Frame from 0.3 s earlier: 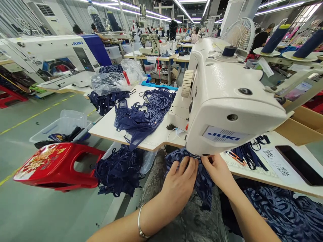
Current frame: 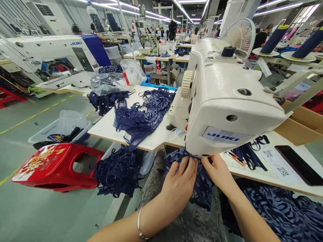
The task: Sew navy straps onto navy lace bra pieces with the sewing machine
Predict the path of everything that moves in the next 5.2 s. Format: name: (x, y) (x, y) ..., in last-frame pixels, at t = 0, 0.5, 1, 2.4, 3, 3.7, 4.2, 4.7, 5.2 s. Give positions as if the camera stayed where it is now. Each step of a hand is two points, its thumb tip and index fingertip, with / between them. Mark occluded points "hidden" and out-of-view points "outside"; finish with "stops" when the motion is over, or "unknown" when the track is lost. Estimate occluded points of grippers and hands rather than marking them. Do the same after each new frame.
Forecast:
navy lace bra piece: (201, 179) (201, 179) (199, 179) (202, 181) (197, 195) (188, 188) (190, 188) (194, 189) (195, 189)
left hand: (191, 174)/(196, 161) (187, 174)/(194, 161) (180, 173)/(195, 161) (191, 186)/(198, 173) (193, 189)/(193, 170) (180, 197)/(185, 197) (180, 200)/(185, 198) (181, 196)/(186, 197) (182, 197)/(186, 198)
right hand: (202, 155)/(202, 155) (201, 154)/(201, 156) (203, 153)/(203, 152) (215, 170)/(210, 166) (201, 185)/(198, 184) (193, 192)/(203, 206) (195, 192)/(204, 209) (196, 201)/(192, 212) (195, 199)/(195, 213)

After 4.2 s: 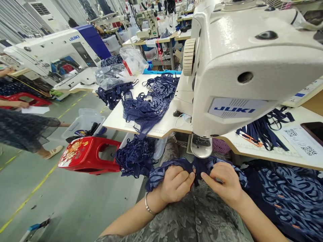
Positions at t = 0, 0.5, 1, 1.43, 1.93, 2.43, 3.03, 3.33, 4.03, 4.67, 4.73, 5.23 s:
navy lace bra piece: (199, 168) (204, 169) (204, 168) (204, 168) (204, 169) (203, 169) (205, 174) (204, 189) (207, 192) (203, 175) (205, 175) (206, 167)
left hand: (189, 178)/(195, 176) (191, 175)/(195, 176) (192, 176)/(195, 177) (189, 176)/(198, 170) (190, 181)/(197, 174) (190, 178)/(198, 175) (194, 174)/(199, 174) (193, 172)/(188, 178) (212, 177)/(207, 178) (203, 156)/(205, 147) (206, 156)/(205, 146) (213, 157)/(211, 147)
right hand: (204, 171)/(214, 186) (206, 179)/(202, 188) (205, 178)/(205, 189) (204, 177)/(206, 189) (205, 178)/(206, 190) (204, 178)/(207, 191) (209, 174)/(208, 167) (218, 193)/(224, 185) (213, 167)/(210, 156) (209, 160)/(203, 151) (214, 158)/(207, 150) (236, 120)/(238, 123)

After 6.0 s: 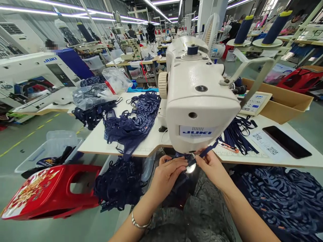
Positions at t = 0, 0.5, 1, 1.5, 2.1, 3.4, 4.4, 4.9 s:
navy lace bra piece: (181, 187) (179, 186) (181, 187) (184, 190) (191, 187) (189, 188) (191, 187) (192, 182)
navy strap: (208, 149) (202, 152) (203, 151) hidden hidden hidden hidden hidden
left hand: (183, 167)/(188, 165) (185, 172)/(190, 167) (186, 174)/(192, 169) (190, 172)/(191, 163) (193, 169)/(192, 159) (192, 172)/(191, 161) (191, 168)/(190, 158) (189, 168)/(190, 158)
right hand: (195, 156)/(195, 148) (193, 155)/(193, 145) (192, 154)/(193, 146) (192, 144)/(188, 141) (188, 142)/(184, 138) (188, 144)/(184, 141) (190, 144)/(186, 143) (197, 149)/(195, 155)

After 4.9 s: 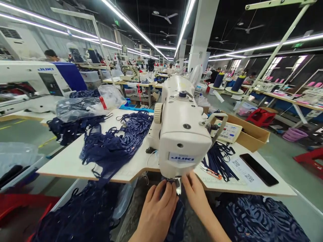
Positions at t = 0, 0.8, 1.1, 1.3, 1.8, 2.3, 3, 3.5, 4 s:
navy lace bra piece: (177, 215) (183, 234) outside outside (167, 216) (178, 209) (181, 206) (185, 195) (184, 198)
left hand: (175, 197)/(176, 185) (179, 206)/(182, 203) (176, 220)/(164, 230) (173, 217)/(167, 221) (161, 197)/(165, 187) (174, 203)/(178, 190) (177, 200)/(178, 186) (190, 219)/(177, 188) (189, 219)/(181, 188)
right hand: (183, 175)/(181, 182) (185, 209)/(187, 220) (187, 223)/(186, 234) (179, 221)/(171, 215) (173, 190)/(171, 192) (181, 180)/(183, 181) (181, 179)/(182, 179) (210, 185)/(211, 188) (216, 184)/(221, 195)

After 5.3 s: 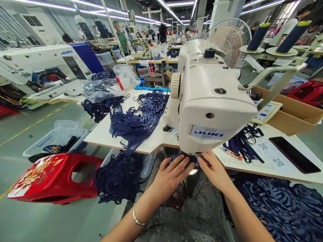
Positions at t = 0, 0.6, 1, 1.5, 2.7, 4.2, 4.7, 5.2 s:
navy lace bra piece: (185, 171) (184, 168) (184, 167) (185, 166) (180, 168) hidden (192, 196) (194, 193)
left hand: (180, 173)/(192, 166) (181, 171)/(191, 162) (184, 171)/(192, 162) (183, 170)/(192, 162) (176, 161)/(178, 167) (108, 145)/(106, 152) (190, 174)/(190, 181) (189, 182)/(192, 182)
right hand: (199, 158)/(194, 156) (197, 156)/(195, 162) (198, 156)/(196, 163) (198, 156)/(196, 160) (198, 157)/(199, 163) unknown

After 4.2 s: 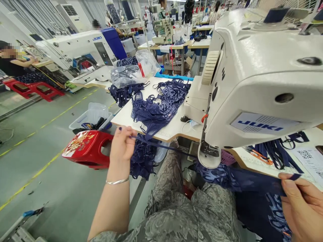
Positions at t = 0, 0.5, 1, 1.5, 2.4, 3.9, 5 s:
navy lace bra piece: hidden (212, 188) (213, 185) (223, 184) (209, 184) (199, 178) (208, 160)
navy strap: (160, 145) hidden hidden hidden hidden (248, 194) (224, 152)
left hand: (133, 126)/(131, 132) (211, 167)/(210, 173) (208, 174)/(211, 174) (217, 175)/(217, 173) (207, 176)/(206, 175) (215, 185)/(218, 182) (208, 172)/(218, 165)

